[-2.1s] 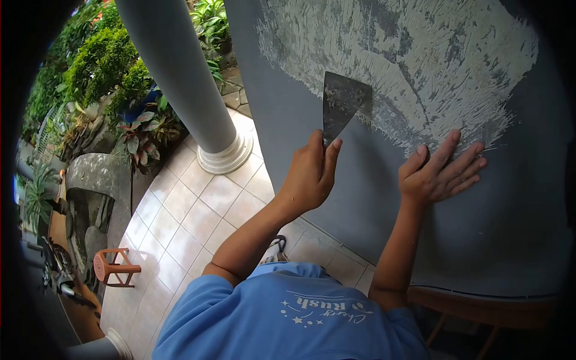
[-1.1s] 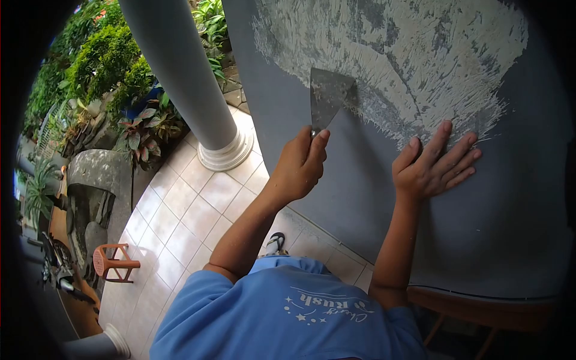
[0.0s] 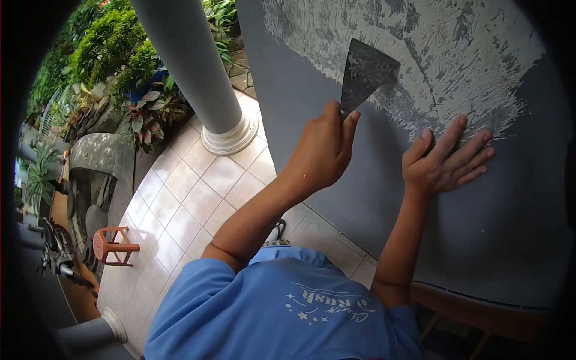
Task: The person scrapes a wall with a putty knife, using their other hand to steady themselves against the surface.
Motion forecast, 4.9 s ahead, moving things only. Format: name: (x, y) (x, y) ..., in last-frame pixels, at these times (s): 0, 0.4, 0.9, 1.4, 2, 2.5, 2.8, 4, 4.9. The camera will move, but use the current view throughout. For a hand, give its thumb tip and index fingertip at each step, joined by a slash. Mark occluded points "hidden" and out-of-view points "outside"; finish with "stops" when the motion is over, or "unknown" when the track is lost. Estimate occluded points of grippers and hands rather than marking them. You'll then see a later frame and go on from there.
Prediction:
metal putty knife: (356, 91) (363, 93) (338, 116) (335, 96) (321, 96) (317, 95) (310, 95) (286, 77) (324, 75)
left hand: (352, 118)/(336, 132) (362, 117)/(343, 130) (338, 133)/(326, 146) (333, 117)/(323, 133) (321, 119)/(312, 137) (318, 114)/(311, 132) (311, 111)/(306, 131) (277, 94)/(265, 94) (307, 90)/(291, 86)

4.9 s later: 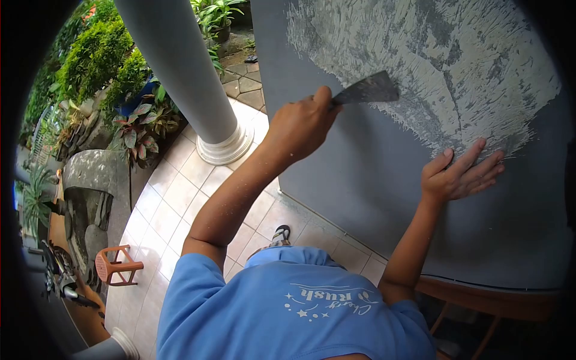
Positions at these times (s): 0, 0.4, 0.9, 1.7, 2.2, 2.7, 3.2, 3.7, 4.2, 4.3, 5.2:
metal putty knife: (352, 94) (353, 95) (366, 106) (370, 111) (372, 123) (437, 159) (464, 185) (460, 160) (487, 169) (456, 185) (500, 173)
left hand: (335, 109)/(318, 105) (334, 107)/(318, 102) (344, 115)/(327, 109) (351, 123)/(333, 119) (359, 140)/(343, 138) (436, 178)/(441, 152) (423, 61)/(409, 4) (391, 76)/(388, 32) (401, 94)/(392, 41) (421, 103)/(408, 45) (439, 123)/(439, 70)

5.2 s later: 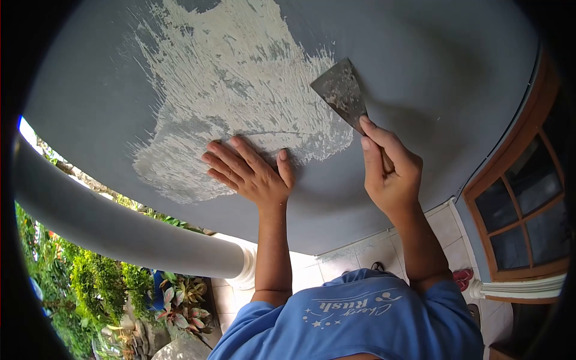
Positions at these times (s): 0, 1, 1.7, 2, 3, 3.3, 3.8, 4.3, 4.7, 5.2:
metal putty knife: (352, 112) (359, 164) (355, 146) (352, 160) (359, 165) (363, 146) (354, 154) (373, 145) (368, 137) (357, 146)
left hand: (281, 152)/(231, 137) (287, 159)/(244, 146) (300, 152)/(271, 123) (302, 150)/(279, 122) (290, 165)/(263, 139) (291, 165)/(265, 138) stops
right hand: (366, 141)/(364, 123) (369, 182)/(370, 167) (364, 170)/(365, 154) (361, 182)/(360, 167) (365, 189)/(364, 175) (369, 173)/(370, 156) (364, 171)/(366, 155) (383, 171)/(385, 150) (370, 168)/(376, 147) (366, 167)/(371, 148)

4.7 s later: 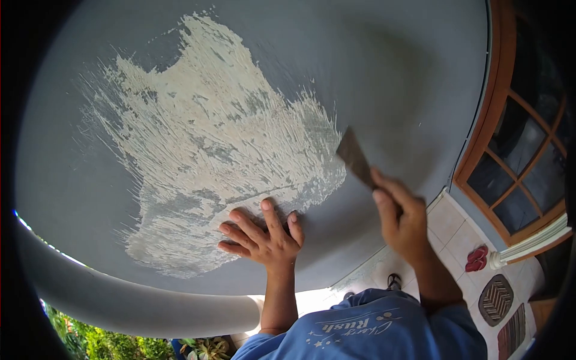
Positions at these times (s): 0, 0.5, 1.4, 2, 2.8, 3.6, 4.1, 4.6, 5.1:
metal putty knife: (362, 169) (354, 181) (369, 182) (352, 187) (349, 198) (364, 142) (356, 165) (350, 170) (352, 164)
right hand: (372, 199)/(372, 177) (368, 199)/(368, 179) (385, 202)/(385, 175) (369, 211)/(362, 190) (368, 213)/(362, 195) (378, 179)/(371, 159) (376, 186)/(369, 163) (371, 191)/(364, 169) (373, 190)/(364, 168)

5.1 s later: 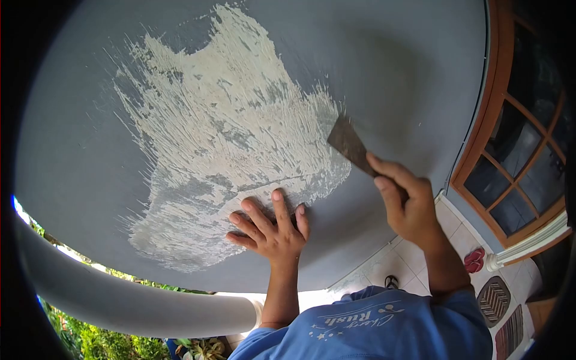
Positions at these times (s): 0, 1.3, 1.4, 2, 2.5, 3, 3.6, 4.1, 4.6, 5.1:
metal putty knife: (359, 157) (360, 155) (356, 162) (364, 158) (362, 163) (355, 183) (358, 171) (363, 148) (357, 160) (373, 135)
right hand: (378, 181)/(371, 160) (381, 177)/(374, 156) (378, 178)/(371, 157) (380, 185)/(375, 165) (378, 184)/(373, 162) (372, 199)/(369, 176) (375, 191)/(372, 170) (371, 182)/(370, 162) (370, 178)/(369, 157) (383, 166)/(379, 146)

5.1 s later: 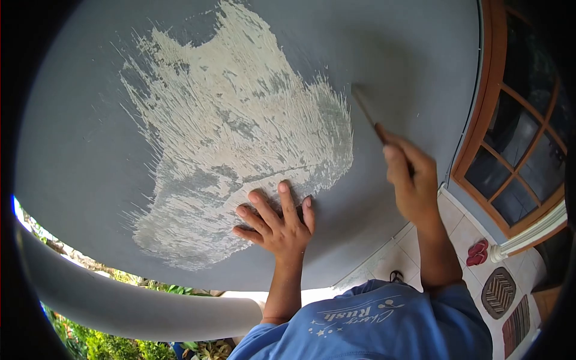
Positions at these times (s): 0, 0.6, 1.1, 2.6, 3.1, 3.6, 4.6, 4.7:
metal putty knife: (373, 124) (361, 119) (365, 158) (356, 107) (357, 123) (355, 172) (363, 162) (364, 158)
right hand: (384, 153)/(379, 135) (378, 154)/(375, 134) (383, 172)/(378, 149) (380, 136)/(373, 111) (376, 155)/(369, 134) (375, 193)/(368, 167) (399, 188)/(378, 182) (401, 184)/(379, 181)

